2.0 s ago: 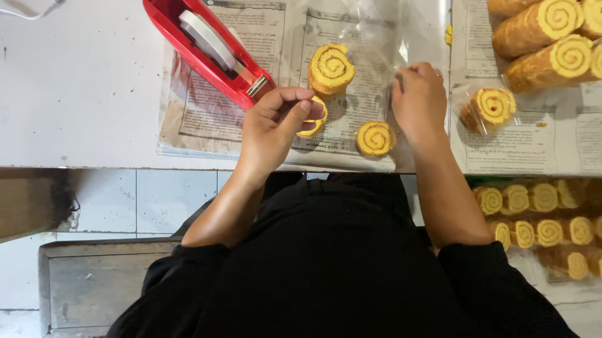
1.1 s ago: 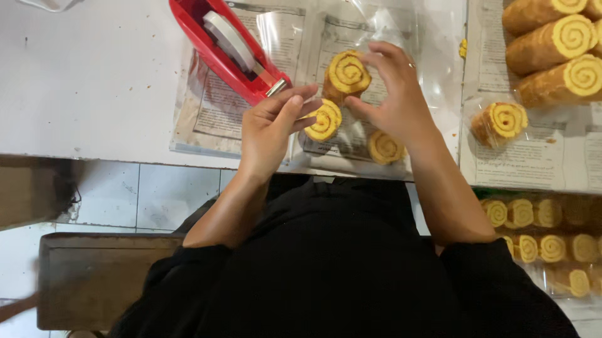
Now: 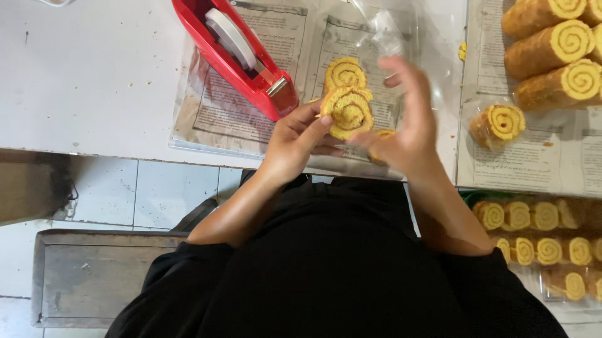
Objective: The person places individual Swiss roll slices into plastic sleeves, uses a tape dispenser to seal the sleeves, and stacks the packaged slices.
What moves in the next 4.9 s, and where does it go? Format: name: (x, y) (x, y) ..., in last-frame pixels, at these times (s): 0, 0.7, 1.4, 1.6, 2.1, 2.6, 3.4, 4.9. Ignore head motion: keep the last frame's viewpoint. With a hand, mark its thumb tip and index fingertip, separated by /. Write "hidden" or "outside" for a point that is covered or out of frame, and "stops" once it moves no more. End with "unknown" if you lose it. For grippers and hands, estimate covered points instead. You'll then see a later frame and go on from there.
Swiss roll slice: (346, 113) (353, 128) (341, 115) (346, 114) (353, 121) (342, 117) (295, 124) (344, 113)
clear plastic sleeve: (346, 117) (353, 133) (347, 121) (356, 117) (358, 119) (348, 116) (298, 121) (349, 112)
left hand: (328, 119)/(337, 104) (340, 124)/(346, 111) (334, 117)/(335, 100) (339, 120)/(341, 98) (345, 131)/(349, 110) (336, 121)/(337, 107) (280, 127)/(290, 111) (337, 115)/(335, 101)
right hand: (347, 132)/(384, 64) (374, 131)/(364, 125) (352, 179)/(370, 151) (365, 146)/(372, 146) (369, 123)/(384, 126) (361, 114)/(389, 100) (274, 72)/(283, 78) (339, 108)/(372, 64)

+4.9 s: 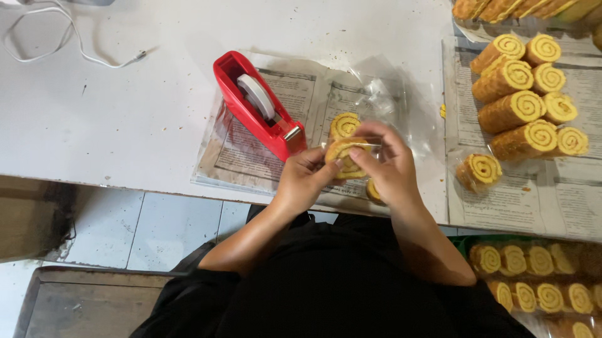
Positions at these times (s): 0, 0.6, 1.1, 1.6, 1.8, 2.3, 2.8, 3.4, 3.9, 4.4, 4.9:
Swiss roll slice: (348, 157) (383, 170) stops
Swiss roll slice: (346, 126) (346, 126) (346, 126) (346, 126) (346, 126) (346, 126) (349, 128) (343, 154) (347, 168) (344, 165) (351, 166)
clear plastic sleeve: (353, 156) (385, 172) (379, 172) stops
clear plastic sleeve: hidden hidden hidden (401, 119) (409, 114) (355, 148) (318, 161) (339, 169) (346, 184) (348, 168) (356, 164)
left hand: (342, 158)/(340, 148) (341, 148)/(335, 125) (333, 145)/(333, 125) (331, 144)/(334, 129) (340, 147)/(342, 132) (329, 140)/(340, 126) (313, 146)/(323, 137) (315, 143)/(334, 141) (324, 149)/(346, 151) (340, 156)/(343, 151) (345, 166)/(351, 144)
right hand: (345, 152)/(371, 120) (390, 168)/(406, 170) (391, 142)/(401, 134) (396, 142)/(408, 143) (402, 136)/(407, 141) (372, 147)/(374, 139) (340, 147)/(353, 113) (336, 172)/(363, 135) (368, 139)/(370, 128) (369, 177)/(359, 176) (366, 167)/(373, 168)

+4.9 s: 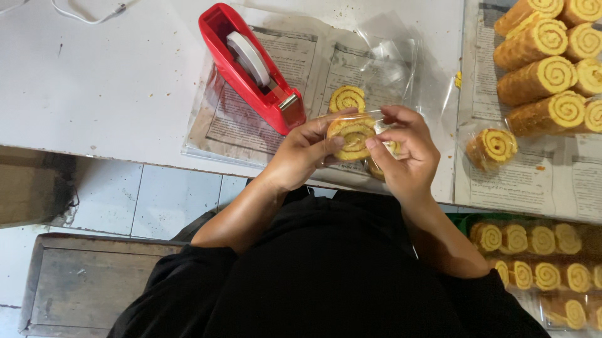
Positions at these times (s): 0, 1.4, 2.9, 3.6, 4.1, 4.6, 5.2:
Swiss roll slice: (352, 137) (280, 143) (372, 151) (376, 140) stops
Swiss roll slice: (347, 100) (347, 100) (347, 100) (347, 100) (347, 100) (343, 103) (341, 112)
clear plastic sleeve: (357, 135) (280, 140) (372, 151) (376, 140) stops
clear plastic sleeve: hidden hidden hidden (411, 100) (368, 138) (301, 137) (322, 142)
left hand: (344, 137)/(352, 112) (269, 131)/(280, 122) (358, 144)/(351, 106) (336, 121)/(336, 95) (353, 130)/(357, 106) (291, 113)/(300, 91) (313, 119)/(322, 95)
right hand: (367, 138)/(375, 140) (291, 113)/(301, 114) (371, 150)/(379, 131) (404, 126)/(413, 118) (353, 139)/(357, 135) (343, 124)/(338, 86) (333, 132)/(361, 86)

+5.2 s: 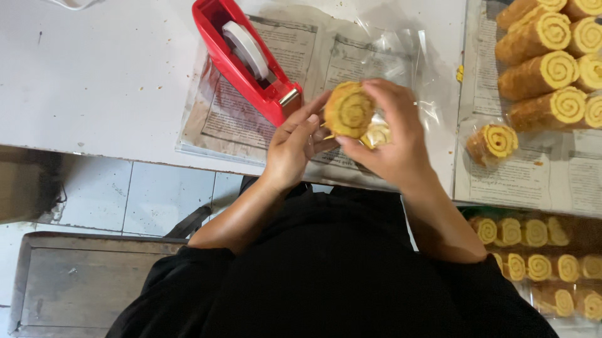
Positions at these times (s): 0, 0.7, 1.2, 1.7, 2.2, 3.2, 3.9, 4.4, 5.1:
Swiss roll slice: (349, 110) (345, 127) (349, 134) (342, 127) (345, 134) (279, 127) (287, 129) (302, 127) (324, 134)
clear plastic sleeve: (325, 139) (345, 136) (351, 139) (351, 133) (351, 130) (284, 123) (296, 125) (310, 125) (332, 130)
left hand: (318, 117)/(326, 91) (330, 131)/(341, 119) (332, 127)/(346, 122) (330, 125)/(340, 110) (327, 137)/(345, 120) (268, 130)/(280, 123) (273, 130)/(283, 119) (293, 127)/(300, 123) (320, 134)/(325, 126)
right hand: (340, 131)/(370, 84) (381, 80)/(377, 61) (367, 138)/(357, 134) (351, 165)/(348, 163) (354, 137)/(371, 141) (290, 74)/(295, 72) (307, 122)/(308, 111) (321, 140)/(321, 132) (328, 133)/(346, 97)

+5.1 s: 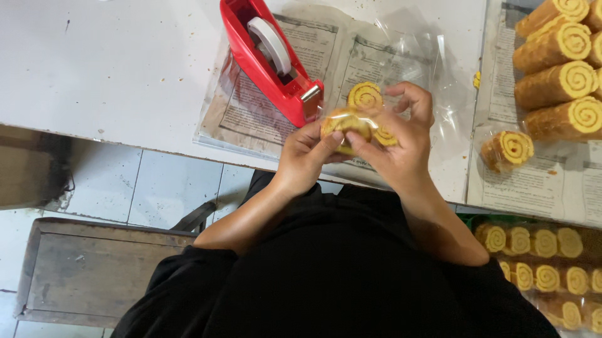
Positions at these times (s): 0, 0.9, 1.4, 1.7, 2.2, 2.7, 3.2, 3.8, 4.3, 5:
Swiss roll slice: hidden (395, 152) (395, 152) (395, 152) (395, 152) (407, 150) (420, 148) (450, 153) hidden hidden
Swiss roll slice: (386, 135) (386, 135) (386, 135) (386, 135) (386, 135) (407, 147) (429, 159) (460, 166) hidden hidden
Swiss roll slice: (347, 130) (390, 120) (394, 128) (388, 125) (405, 133) (415, 159) (423, 168) (451, 177) (562, 171) (568, 162)
wrapped Swiss roll slice: hidden (402, 164) (402, 164) (402, 164) (402, 164) (413, 153) (425, 141) (456, 143) hidden hidden
clear plastic sleeve: hidden (395, 152) (395, 152) (395, 152) (395, 152) (405, 150) (416, 147) (442, 152) hidden hidden
clear plastic sleeve: (386, 135) (386, 135) (386, 135) (386, 135) (386, 135) (406, 147) (427, 158) (455, 165) hidden hidden
clear plastic sleeve: (351, 128) (393, 121) (397, 128) (390, 127) (406, 133) (419, 160) (428, 167) (458, 176) (568, 168) (563, 162)
left hand: (343, 130)/(347, 123) (344, 111)/(335, 81) (365, 141)/(371, 128) (380, 169)/(379, 146) (389, 173)/(389, 149) (402, 193)/(400, 183) (414, 181)/(400, 140) (435, 183)/(437, 134) (477, 163)/(483, 135) (437, 147)/(442, 125)
right hand: (351, 128)/(374, 92) (397, 114)/(412, 103) (392, 130)/(407, 108) (387, 130)/(398, 109) (407, 142)/(414, 117) (416, 169)/(417, 140) (410, 181)/(432, 145) (439, 186)/(482, 143) (560, 170)/(568, 171) (512, 155)/(526, 148)

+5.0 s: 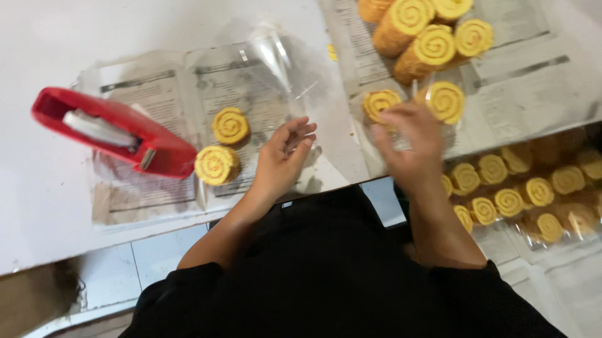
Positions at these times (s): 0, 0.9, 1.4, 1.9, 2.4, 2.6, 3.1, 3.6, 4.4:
Swiss roll slice: (229, 125) (229, 125) (226, 124) (222, 146) (218, 182) (217, 187) (207, 188) (209, 181) (208, 192)
clear plastic sleeve: hidden (216, 170) (195, 180) (201, 193) (216, 195) (211, 200) (197, 205) (207, 190) (197, 196)
left hand: (307, 143)/(303, 118) (193, 172)/(205, 141) (182, 181)/(172, 154) (183, 182)/(189, 155) (190, 190)/(206, 170) (173, 188)/(208, 173) (185, 193)/(201, 174) (191, 194)/(196, 173) (197, 206)/(195, 174)
right hand: (372, 122)/(380, 111) (237, 191)/(236, 193) (232, 148)/(209, 114) (221, 181)/(200, 120) (188, 167)/(184, 125) (194, 174)/(190, 164) (200, 217)/(177, 182) (227, 217)/(212, 180) (197, 200)/(210, 195)

